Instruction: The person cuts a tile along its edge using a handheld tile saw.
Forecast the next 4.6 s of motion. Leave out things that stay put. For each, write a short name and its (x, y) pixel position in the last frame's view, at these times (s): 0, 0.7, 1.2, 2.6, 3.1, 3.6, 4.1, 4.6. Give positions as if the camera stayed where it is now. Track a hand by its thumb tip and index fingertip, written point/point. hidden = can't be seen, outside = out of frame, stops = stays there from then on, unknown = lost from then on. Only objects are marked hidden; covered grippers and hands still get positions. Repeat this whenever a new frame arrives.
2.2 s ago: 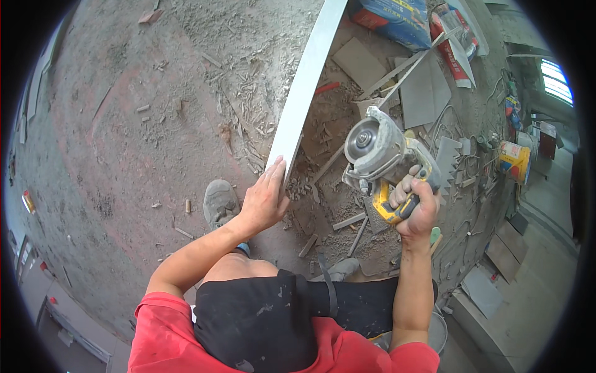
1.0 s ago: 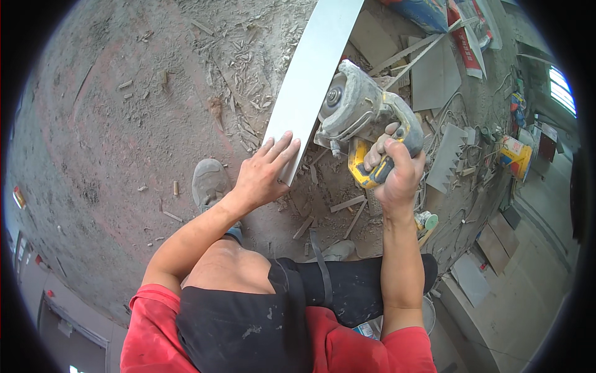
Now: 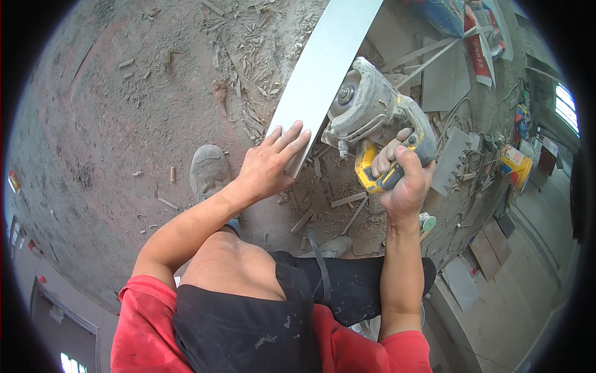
yellow and grey handheld tile saw: (374, 119) (371, 119) (371, 121) (368, 131) (364, 133) (363, 137) (361, 142) (358, 145)
right hand: (401, 149)/(401, 132) (399, 153)/(400, 133) (397, 158)/(397, 136) (396, 167)/(395, 147) (391, 168)/(392, 146) (389, 171)/(388, 151) (386, 178)/(385, 156) (384, 181)/(384, 160)

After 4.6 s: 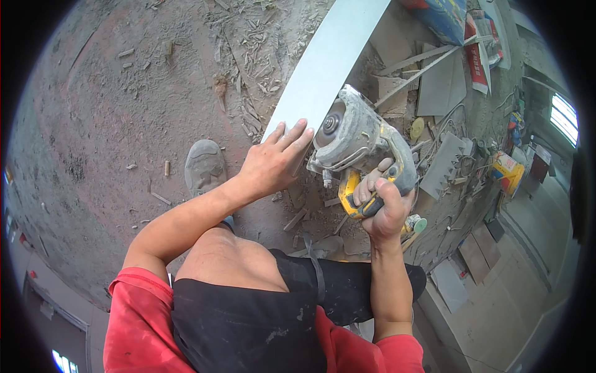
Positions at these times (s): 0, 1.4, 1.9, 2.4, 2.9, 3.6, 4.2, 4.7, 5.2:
yellow and grey handheld tile saw: (359, 145) (350, 155) (383, 148) (382, 143) (374, 117) (368, 119) (366, 120) (365, 122) (362, 126)
long white tile strip: (323, 69) hidden (325, 43) (334, 33) (335, 37) stops
right hand: (383, 181)/(383, 161) (371, 194)/(372, 175) (406, 186)/(405, 169) (406, 175)/(405, 160) (397, 147)/(396, 132) (393, 150)/(391, 134) (391, 152)/(390, 135) (389, 154)/(388, 137) (386, 159)/(385, 140)

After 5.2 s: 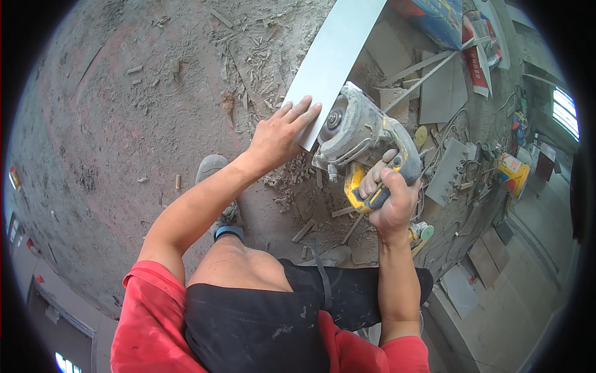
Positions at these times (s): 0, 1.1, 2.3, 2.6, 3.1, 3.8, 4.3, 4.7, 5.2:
yellow and grey handheld tile saw: (363, 140) (357, 149) (353, 154) (355, 156) (354, 160) (359, 146) (407, 144) (426, 167) (427, 149)
long white tile strip: (333, 56) (335, 54) (335, 53) (334, 53) (333, 54) (332, 53) (336, 35) (341, 31) (348, 22)
left hand: (296, 139)/(318, 104) (301, 137)/(319, 104) (303, 138)/(319, 104) (302, 138)/(319, 103) (303, 139)/(320, 103) (300, 140)/(317, 104) (288, 142)/(309, 102) stops
right hand: (387, 170)/(386, 153) (382, 183)/(381, 163) (378, 188)/(378, 168) (378, 191)/(379, 170) (380, 195)/(379, 173) (386, 179)/(386, 160) (449, 148)/(440, 142) (453, 177)/(450, 176) (450, 154)/(449, 154)

